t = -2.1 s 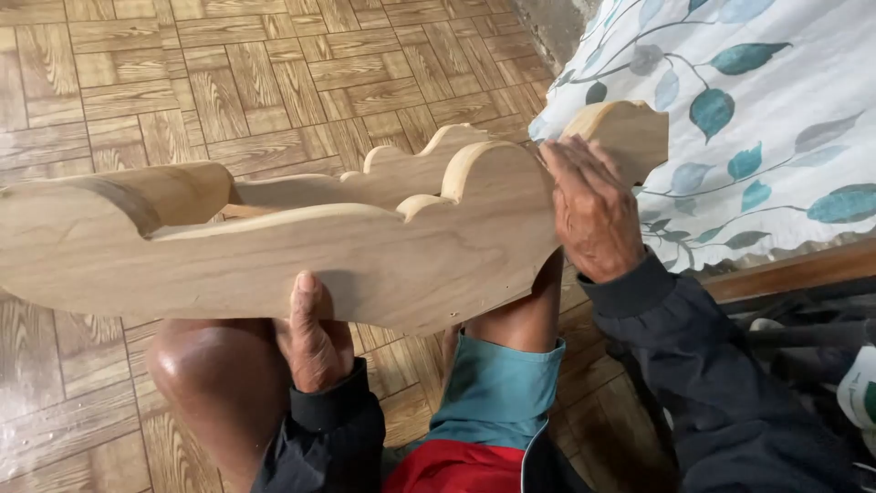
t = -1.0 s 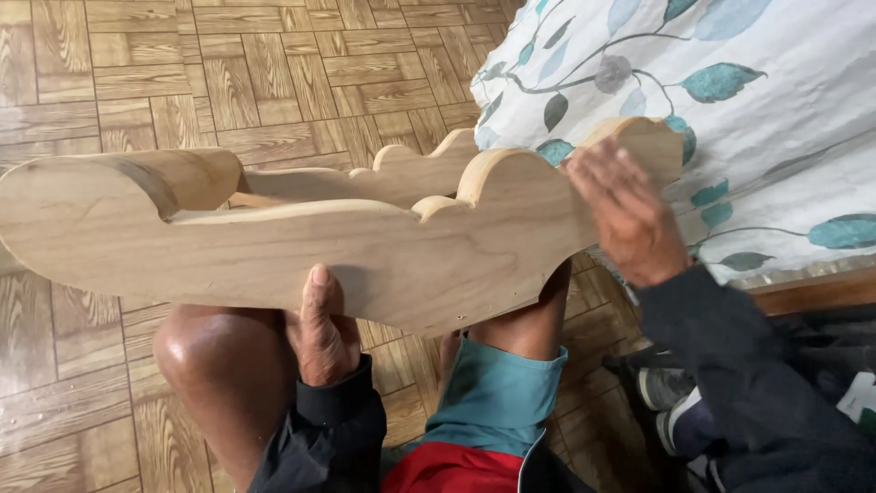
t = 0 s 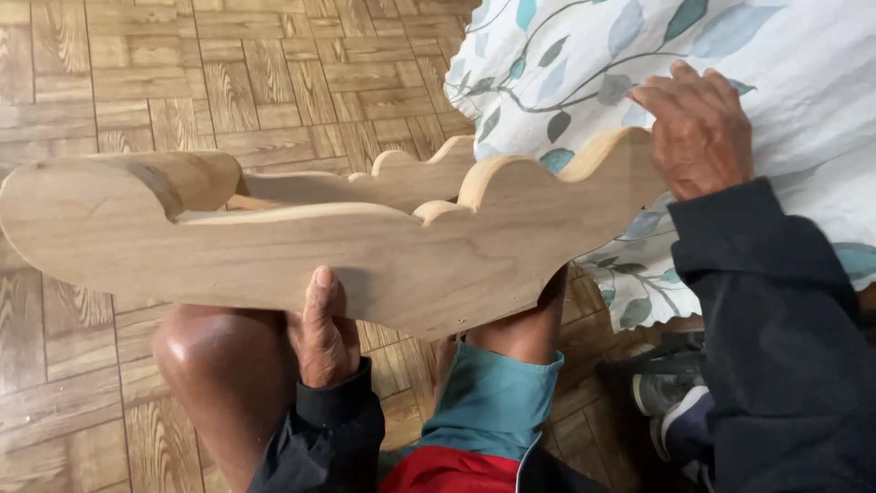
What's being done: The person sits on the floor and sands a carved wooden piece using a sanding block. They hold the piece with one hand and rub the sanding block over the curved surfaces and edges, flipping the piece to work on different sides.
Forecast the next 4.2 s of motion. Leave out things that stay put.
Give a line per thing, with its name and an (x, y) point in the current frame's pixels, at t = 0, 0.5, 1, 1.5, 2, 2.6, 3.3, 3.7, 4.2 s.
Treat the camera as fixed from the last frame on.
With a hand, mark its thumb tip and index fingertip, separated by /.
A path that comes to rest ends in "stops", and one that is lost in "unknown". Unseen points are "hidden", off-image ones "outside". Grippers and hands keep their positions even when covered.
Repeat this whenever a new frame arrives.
left hand: (322, 274)/(292, 246) (325, 273)/(297, 244) (326, 272)/(294, 244) (327, 269)/(302, 246) (320, 254)/(300, 247) (319, 274)/(296, 252) (322, 259)/(302, 254) stops
right hand: (668, 110)/(635, 92) (639, 143)/(604, 135) (619, 166)/(579, 167) (730, 104)/(680, 83) (654, 161)/(629, 133) (680, 147)/(656, 124) (647, 140)/(623, 116) (650, 134)/(622, 112) (617, 148)/(586, 119)

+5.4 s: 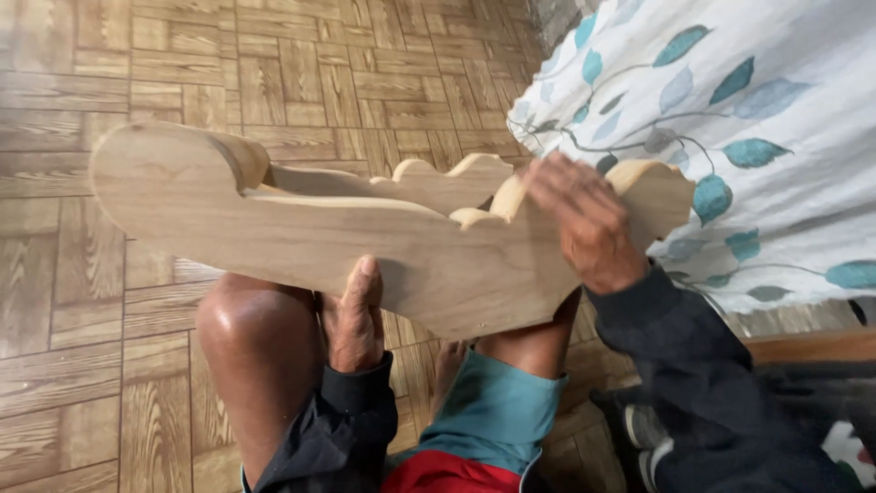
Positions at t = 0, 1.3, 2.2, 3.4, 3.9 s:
reddish sandpaper pad: (534, 178) (493, 220) (523, 181) (413, 241) (379, 206)
left hand: (367, 245)/(341, 230) (368, 261)/(342, 234) (375, 265)/(347, 239) (398, 251)/(373, 243) (396, 251)/(366, 242)
right hand: (547, 197)/(523, 182) (531, 234)/(492, 216) (553, 192)/(535, 162) (447, 259)/(406, 241) (417, 210)/(365, 209)

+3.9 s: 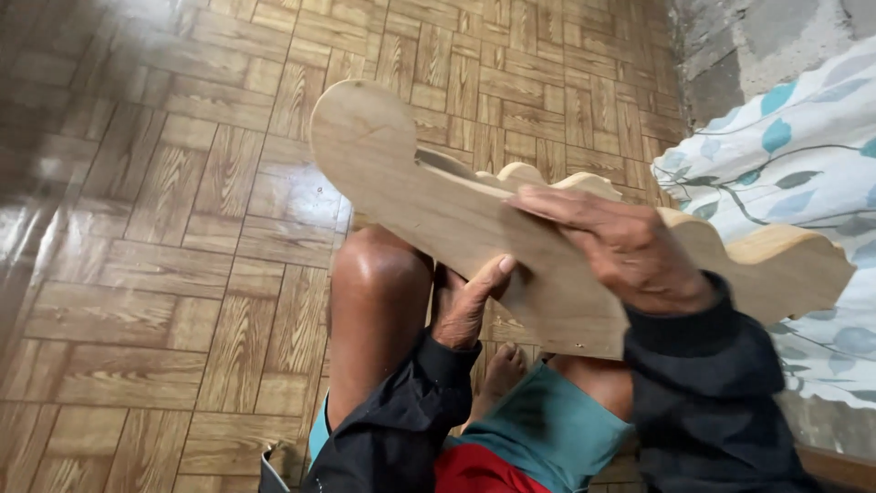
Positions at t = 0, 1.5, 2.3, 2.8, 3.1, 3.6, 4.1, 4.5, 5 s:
carved wooden piece: (537, 249) (552, 258) (551, 259) (530, 261) (538, 256) (512, 264) (500, 257) (516, 269) (518, 273)
reddish sandpaper pad: (531, 205) (560, 213) (561, 213) (562, 218) (568, 228) (559, 228) (555, 216) (580, 253) (562, 234)
left hand: (517, 251)/(484, 234) (414, 145)/(392, 90) (377, 109)/(360, 94) (379, 50)/(372, 70) (415, 65)/(373, 82) (371, 68)/(347, 108) (368, 58)/(355, 94) (380, 62)/(365, 102) (388, 72)/(373, 110)
right hand: (566, 218)/(518, 205) (594, 235)/(566, 206) (602, 241)/(554, 213) (589, 232)/(559, 201) (595, 234)/(560, 211) (589, 241)/(565, 222) (569, 228)/(548, 207) (629, 262)/(581, 242) (582, 262)/(561, 225)

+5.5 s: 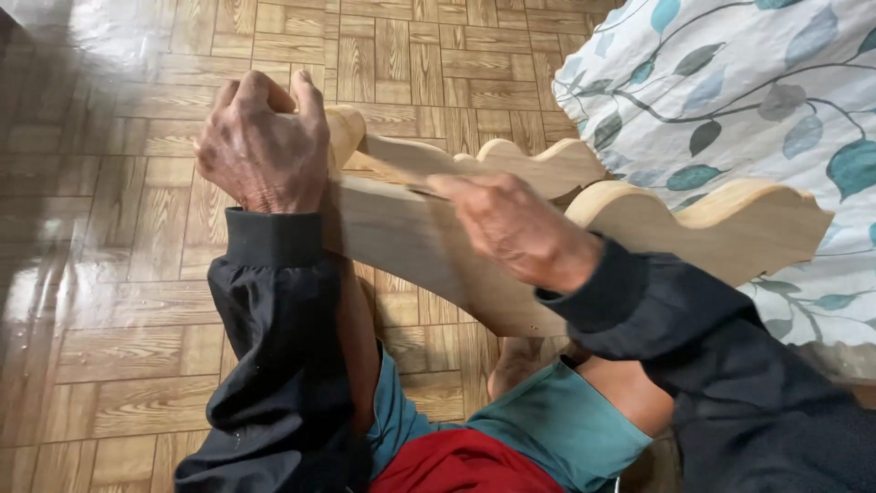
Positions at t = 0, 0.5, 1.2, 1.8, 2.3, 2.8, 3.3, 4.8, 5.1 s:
carved wooden piece: (449, 246) (451, 246) (458, 236) (481, 240) (493, 247) (509, 239) (508, 233) (501, 187) (507, 182)
reddish sandpaper pad: (430, 193) (426, 198) (476, 226) (523, 253) (582, 239) (647, 201) (605, 203) (662, 162) (669, 184)
left hand: (292, 74)/(287, 116) (295, 83)/(284, 116) (308, 73)/(295, 114) (473, 140)/(414, 146) (484, 153)/(451, 194) (502, 141)/(457, 194) (507, 141)/(463, 194) (497, 92)/(450, 138) (521, 85)/(456, 124)
right hand: (470, 206)/(426, 190) (472, 216)/(425, 187) (499, 234)/(450, 186) (542, 299)/(500, 272) (586, 290)/(559, 256) (637, 242)/(628, 210) (600, 250)/(593, 216) (659, 200)/(656, 163) (643, 224)/(634, 192)

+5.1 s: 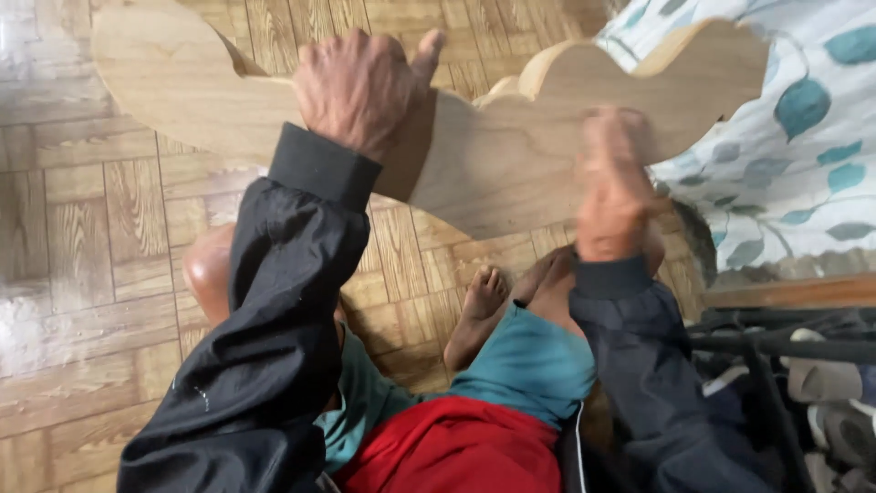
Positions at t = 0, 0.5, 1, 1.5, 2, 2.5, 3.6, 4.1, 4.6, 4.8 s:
carved wooden piece: (445, 144) (445, 120) (431, 101) (461, 95) (449, 90) (461, 95) (496, 92) (476, 49) (457, 27) (450, 34)
reddish sandpaper pad: (609, 123) (576, 138) (522, 155) (604, 106) (538, 110) (634, 59) (621, 73) (583, 86) (593, 145) (589, 145)
left hand: (442, 32)/(378, 86) (454, 24)/(383, 65) (447, 30)/(362, 61) (465, 18)/(418, 63) (437, 5)/(394, 60) (439, 22)/(406, 69) (507, 50)/(448, 61) outside/(434, 26) outside outside/(409, 1)
right hand: (588, 169)/(575, 137) (596, 185)/(565, 146) (538, 197)/(517, 167) (595, 156)/(583, 119) (547, 133)/(534, 99) (621, 109)/(620, 59) (623, 107)/(616, 66) (580, 114)/(566, 86) (602, 171)/(608, 144) (605, 157)/(619, 153)

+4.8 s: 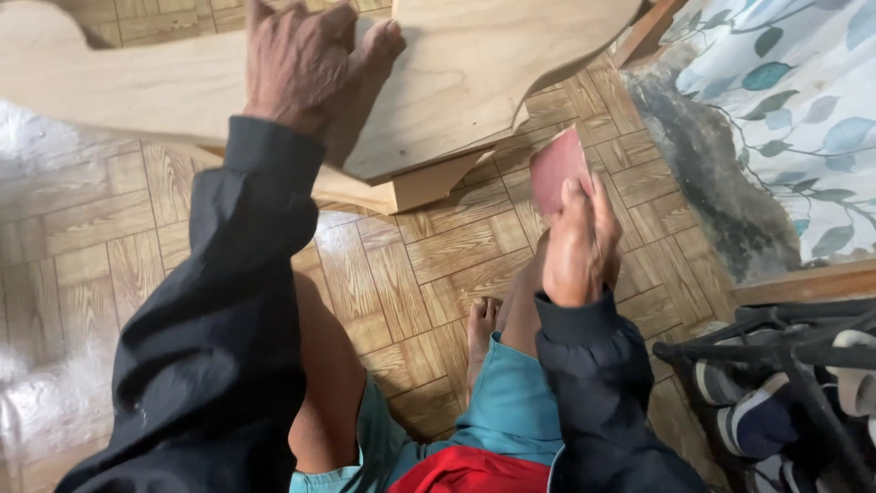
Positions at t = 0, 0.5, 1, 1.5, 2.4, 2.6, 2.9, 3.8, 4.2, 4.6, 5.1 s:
carved wooden piece: (390, 85) (385, 110) (382, 109) (400, 108) (412, 105) (415, 101) (419, 109) (389, 142) stops
reddish sandpaper pad: (558, 171) (517, 150) (509, 194) (477, 168) (488, 154) (493, 151) (508, 145) (633, 171) (505, 150) (461, 186) (540, 232)
left hand: (392, 25)/(344, 58) (379, 48)/(331, 98) (391, 45)/(347, 94) (411, 38)/(375, 90) (417, 34)/(379, 51) (418, 34)/(383, 84) (420, 43)/(381, 92) (391, 88)/(346, 132) (387, 92)/(341, 128) stops
right hand: (575, 185)/(594, 173) (515, 186)/(521, 139) (525, 205)/(532, 200) (478, 179)/(489, 157) (497, 170)/(516, 134) (494, 172)/(515, 136) (505, 174)/(528, 135) (633, 200)/(659, 160) (518, 186)/(496, 159) (477, 237)/(445, 206) (566, 239)/(543, 196)

